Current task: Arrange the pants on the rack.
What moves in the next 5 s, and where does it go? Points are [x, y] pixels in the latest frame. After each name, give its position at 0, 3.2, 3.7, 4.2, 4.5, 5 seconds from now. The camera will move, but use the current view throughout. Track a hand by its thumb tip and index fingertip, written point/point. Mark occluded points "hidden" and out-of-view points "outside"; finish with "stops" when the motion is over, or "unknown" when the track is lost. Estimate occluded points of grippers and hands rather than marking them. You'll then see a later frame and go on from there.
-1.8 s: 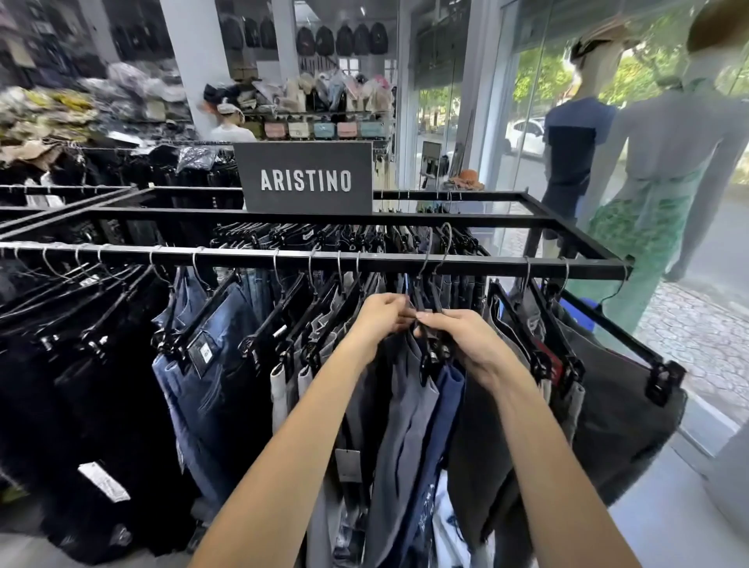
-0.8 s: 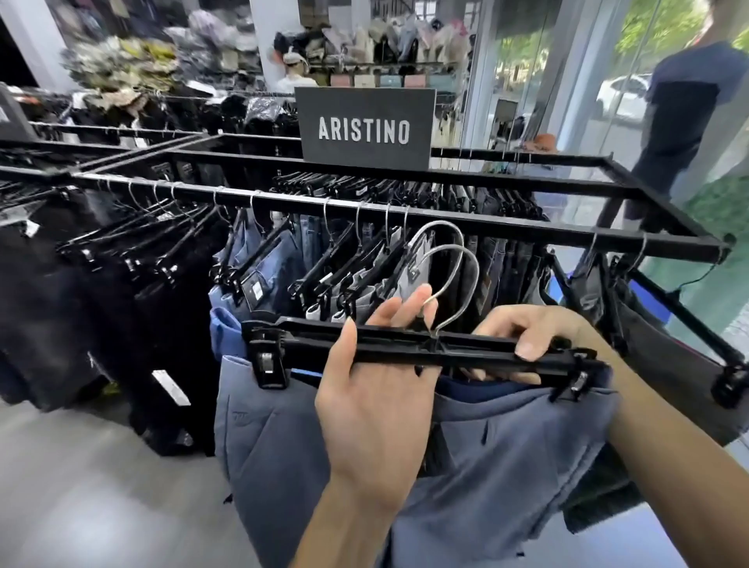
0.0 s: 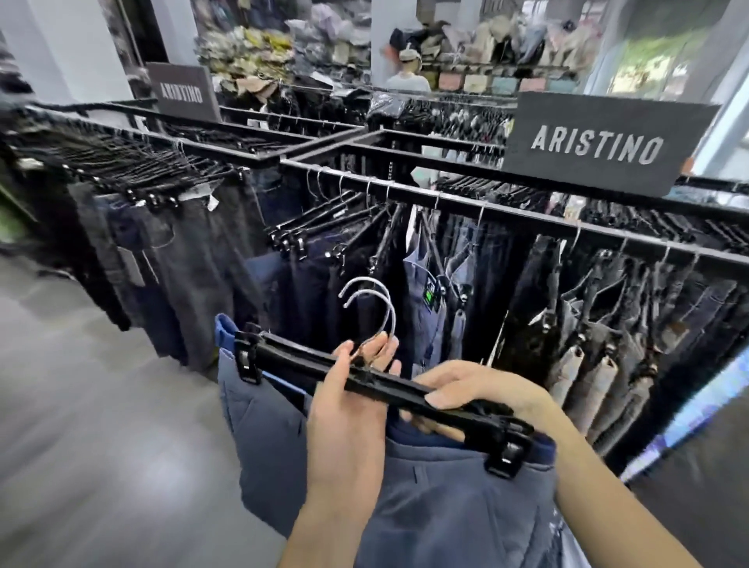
gray-blue and navy shorts on two hangers: [404, 480] [470, 384] [476, 391] [486, 380] [488, 352] [488, 352]
black shorts with tags: [521, 345] [521, 345] [521, 345] [538, 375] [543, 371] [543, 371]
gray shorts with hang tag: [626, 404] [626, 404] [626, 404] [626, 404] [627, 418] [627, 385]
light gray shorts: [594, 392] [594, 392] [594, 392] [594, 392] [589, 425] [572, 414]
light gray shorts: [564, 375] [564, 375] [564, 375] [564, 375] [566, 422] [573, 398]
right hand: [423, 401]/[402, 416] [506, 266]/[498, 277] [512, 273]/[502, 278] [580, 239]/[560, 235] [685, 287]/[683, 274] outside

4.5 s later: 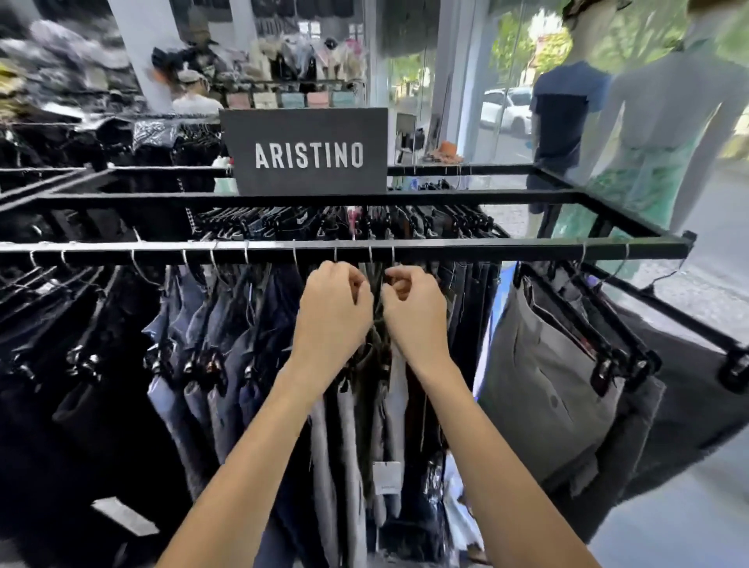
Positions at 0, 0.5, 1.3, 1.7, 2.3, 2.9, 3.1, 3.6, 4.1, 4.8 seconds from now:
olive-gray shorts: [544, 392] [534, 410] [566, 423] [599, 414] [599, 414] [599, 414] [600, 411] [537, 415] [560, 422] [562, 422]
dark gray shorts with red label: [614, 451] [595, 460] [603, 433] [669, 427] [669, 427] [669, 427] [714, 426] [642, 425] [649, 428] [642, 433]
charcoal shorts: [685, 410] [685, 410] [685, 410] [722, 401] [701, 409] [704, 423] [742, 431] stops
gray shorts with hang tag: [392, 422] [406, 375] stops
light gray shorts: [322, 468] [329, 442] stops
left hand: [361, 281]/[360, 285] [560, 294]/[551, 306] [606, 292]/[567, 278] [713, 242]/[664, 234] [677, 253]/[664, 234] [681, 254]/[663, 232] [645, 250]/[634, 243] [578, 300]/[546, 281] [576, 296]/[565, 301] [582, 276]/[555, 268]
right hand: [386, 284]/[382, 273] [595, 267]/[581, 262] [615, 305]/[607, 289] [680, 298]/[702, 307] [657, 311]/[643, 291] [650, 317]/[649, 292] [662, 282]/[654, 266] [606, 298]/[595, 280] [610, 301]/[600, 296] [595, 292]/[590, 292]

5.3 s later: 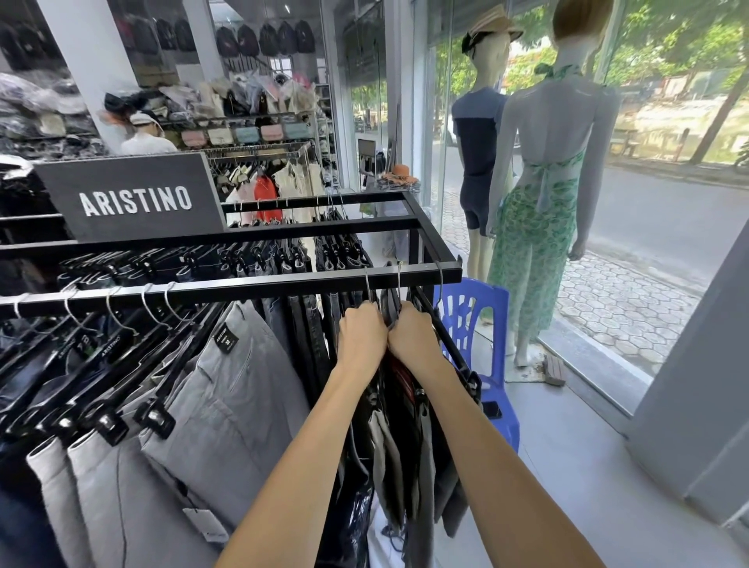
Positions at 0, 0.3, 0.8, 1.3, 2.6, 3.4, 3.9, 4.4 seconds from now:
olive-gray shorts: [384, 445] [386, 450] [377, 448] [384, 456] [360, 444] stops
gray shorts with hang tag: [232, 410] [232, 410] [232, 410] [232, 410] [199, 453] [324, 467] [332, 461] [332, 466]
light gray shorts: [123, 498] [123, 498] [123, 498] [123, 498] [144, 491] [269, 483] [292, 484] [287, 490]
left hand: [366, 310]/[369, 317] [362, 311]/[366, 320] [359, 317]/[368, 318] [367, 307]/[364, 316] [185, 347]/[190, 336] [275, 329]/[278, 313] [292, 332]/[299, 317] [298, 316]/[295, 323]
right hand: [396, 324]/[396, 321] [402, 330]/[399, 315] [403, 329]/[401, 321] [402, 332]/[409, 325] [184, 331]/[214, 314] [314, 319]/[327, 304] [323, 329]/[338, 312] [327, 327]/[337, 319]

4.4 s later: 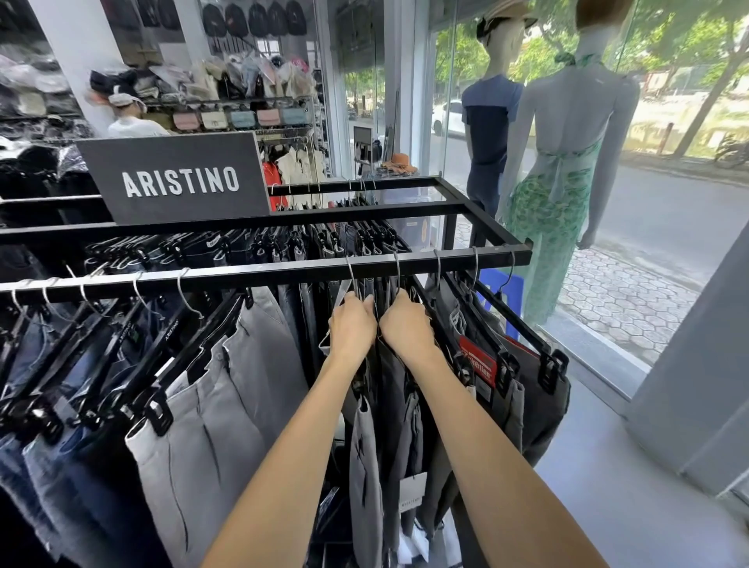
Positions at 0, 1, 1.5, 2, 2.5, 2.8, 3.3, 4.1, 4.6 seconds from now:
black shorts with tags: [111, 492] [111, 492] [111, 492] [111, 492] [112, 488] [131, 465] [167, 452] [264, 446] [269, 452]
gray shorts with hang tag: [404, 445] [410, 438] [416, 438] [402, 454] [402, 424] stops
light gray shorts: [365, 468] [376, 468] [373, 464] [359, 461] [356, 431] stops
light gray shorts: [217, 433] [217, 433] [217, 433] [217, 433] [210, 479] [221, 472] [271, 473] [344, 478] [345, 486]
left hand: [364, 299]/[357, 306] [367, 282]/[364, 294] [352, 301]/[362, 306] [320, 307]/[323, 309] [165, 317]/[167, 319] [168, 334]/[160, 343] [185, 325]/[191, 327] [268, 321]/[270, 320] [276, 324]/[277, 318]
right hand: [394, 310]/[399, 302] [395, 306]/[394, 301] [394, 311]/[395, 301] [366, 288]/[387, 281] [193, 326]/[230, 303] [191, 333]/[209, 317] [211, 321]/[219, 329] [308, 313]/[310, 320] [312, 313]/[315, 318]

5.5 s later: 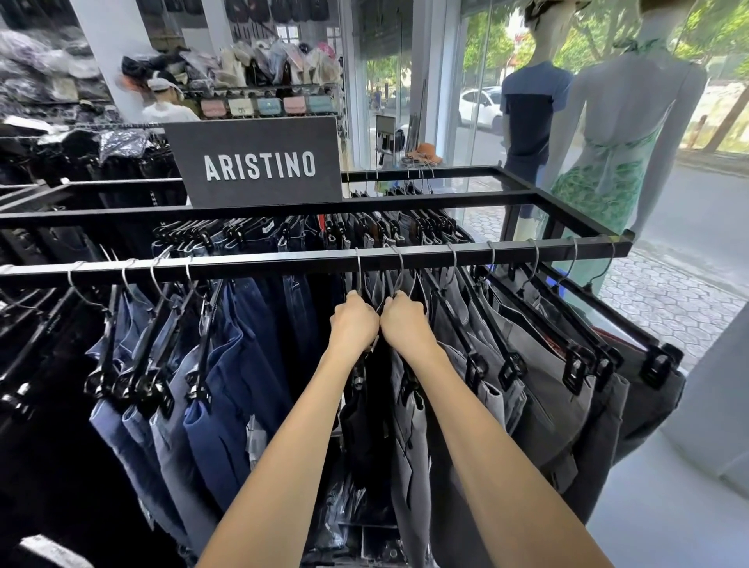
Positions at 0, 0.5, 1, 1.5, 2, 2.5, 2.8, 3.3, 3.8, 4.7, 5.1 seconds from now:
black shorts with tags: [369, 433] [358, 445] [299, 417] [304, 417] [325, 437] [357, 485] [328, 488] [322, 457] [335, 456] [378, 488] [318, 551]
light gray shorts: [412, 468] [428, 469] [440, 495] stops
left hand: [363, 307]/[356, 304] [357, 301]/[351, 308] [302, 314]/[313, 320] [299, 309]/[295, 279] [312, 304]/[309, 301] [320, 369]/[314, 370] [301, 348]/[301, 338] [327, 298]/[341, 298] [333, 301]/[350, 300] [321, 320]/[323, 349] [258, 335]/[261, 384]
right hand: [392, 298]/[392, 306] [394, 296]/[400, 306] [355, 331]/[359, 329] [317, 327]/[312, 322] [337, 319]/[318, 318] [331, 371]/[330, 368] [313, 352]/[314, 358] [339, 308]/[334, 316] [347, 309]/[343, 319] [335, 354]/[331, 361] [272, 385]/[292, 399]

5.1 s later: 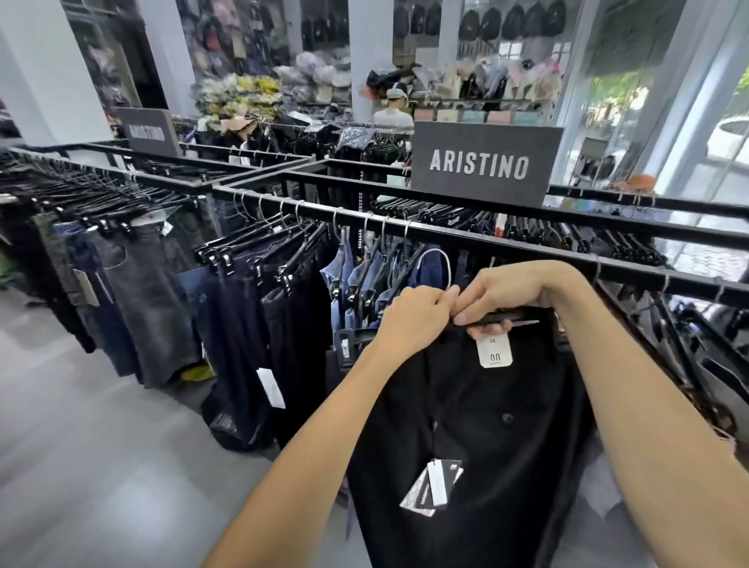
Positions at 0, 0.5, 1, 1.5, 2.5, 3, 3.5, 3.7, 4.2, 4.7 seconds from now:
black shorts with tags: [468, 445] [333, 416] [256, 399] [317, 395] [329, 395] [325, 402] [286, 372] [286, 365] [288, 346] [302, 347]
left hand: [456, 285]/[444, 323] [317, 288]/[308, 324] [261, 289]/[249, 321] [327, 285]/[314, 310] [310, 279]/[310, 292] [320, 285]/[322, 309] [312, 249]/[311, 267] [305, 253]/[317, 259] [312, 231]/[325, 239] [271, 225]/[281, 225]
right hand: [458, 323]/[475, 335] [314, 319]/[331, 336] [255, 316]/[262, 322] [323, 312]/[319, 316] [335, 317]/[337, 328] [339, 305]/[340, 320] [310, 273]/[314, 274] [307, 257]/[311, 258] [316, 244]/[323, 246] [311, 255]/[316, 257]

